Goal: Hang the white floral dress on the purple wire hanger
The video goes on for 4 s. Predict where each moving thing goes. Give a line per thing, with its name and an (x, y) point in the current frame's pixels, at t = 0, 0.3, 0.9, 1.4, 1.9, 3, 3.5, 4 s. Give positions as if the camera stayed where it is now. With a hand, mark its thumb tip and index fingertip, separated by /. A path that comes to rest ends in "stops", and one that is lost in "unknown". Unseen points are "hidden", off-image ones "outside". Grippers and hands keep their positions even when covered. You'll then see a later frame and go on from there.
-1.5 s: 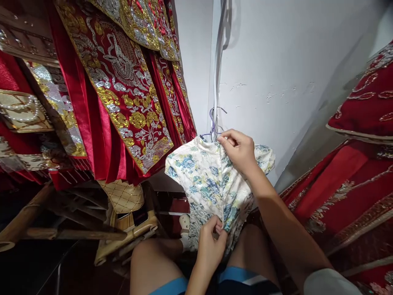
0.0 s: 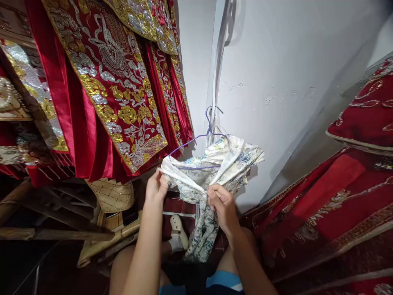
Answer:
white floral dress: (208, 187) (220, 196) (219, 226) (226, 226) (205, 193) (212, 193) (223, 193) (207, 194)
right hand: (208, 190)/(207, 197) (229, 208)/(228, 217) (212, 241)/(207, 216) (227, 191)/(235, 194) (223, 153)/(224, 159) (252, 156)/(248, 154) unknown

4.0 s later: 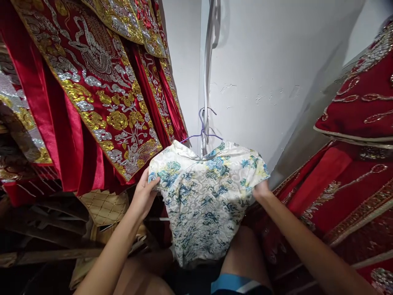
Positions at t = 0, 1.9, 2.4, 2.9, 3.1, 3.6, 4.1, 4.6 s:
white floral dress: (206, 197) hidden hidden (196, 194) (197, 191) (198, 191) (204, 190) (211, 185)
purple wire hanger: (203, 139) hidden hidden (212, 148) stops
right hand: (249, 162)/(239, 159) (235, 240)/(223, 232) (230, 222)/(221, 222) (212, 214)/(212, 218) (212, 207)/(212, 209) (216, 206)/(214, 211) (230, 209)/(226, 211) (225, 211)/(221, 217)

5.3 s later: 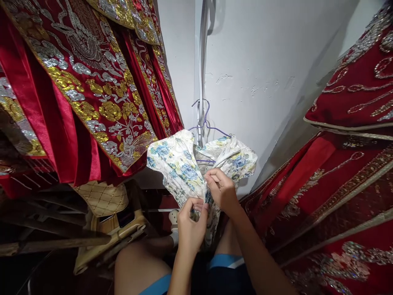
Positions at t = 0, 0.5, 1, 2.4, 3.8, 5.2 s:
white floral dress: (199, 176) (202, 177) (204, 180) (199, 180) (215, 229) (199, 197)
purple wire hanger: (205, 138) (205, 138) (205, 138) (205, 138) (205, 138) (213, 143)
left hand: (205, 203)/(204, 208) (210, 203)/(208, 207) (216, 211)/(216, 214) (148, 164)/(148, 164) (199, 236)/(192, 243) (180, 139)/(181, 131)
right hand: (207, 176)/(206, 180) (206, 147)/(205, 150) (212, 134)/(211, 138) (195, 189)/(195, 194) (229, 202)/(229, 200) (227, 170)/(219, 169)

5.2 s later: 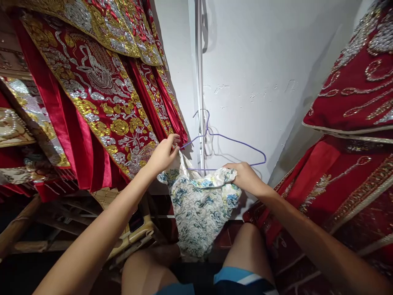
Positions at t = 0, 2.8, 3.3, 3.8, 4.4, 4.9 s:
white floral dress: (200, 203) hidden hidden (197, 198) (191, 195) (193, 195)
purple wire hanger: (212, 150) hidden hidden (201, 147) stops
right hand: (228, 176)/(220, 176) (257, 214)/(241, 191) (227, 224)/(216, 217) (210, 215)/(211, 223) (208, 209)/(208, 214) (215, 208)/(217, 220)

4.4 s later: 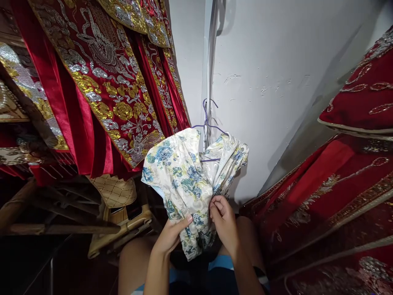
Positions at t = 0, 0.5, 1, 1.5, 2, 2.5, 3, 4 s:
white floral dress: (193, 187) (195, 187) (198, 186) (207, 183) stops
left hand: (191, 216)/(192, 199) (192, 217)/(192, 200) (185, 204)/(181, 196) (206, 214)/(205, 210) (210, 210)/(207, 207) (210, 213)/(209, 213) (211, 214)/(210, 221) (216, 223)/(215, 233)
right hand: (210, 202)/(210, 207) (217, 202)/(218, 213) (227, 202)/(223, 211) (218, 207)/(215, 215) (214, 207)/(213, 215) (217, 199)/(216, 206) (216, 190)/(216, 197) (215, 131)/(217, 134)

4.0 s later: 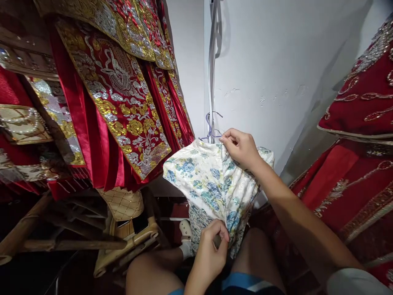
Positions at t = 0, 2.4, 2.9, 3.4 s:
white floral dress: (216, 188) (230, 203) (214, 243) (216, 228)
left hand: (228, 234)/(228, 244) (204, 201)/(207, 207) (220, 209)/(223, 209) unknown
right hand: (221, 141)/(223, 144) (248, 204)/(249, 212) (221, 224)/(205, 220) (234, 188)/(228, 176)

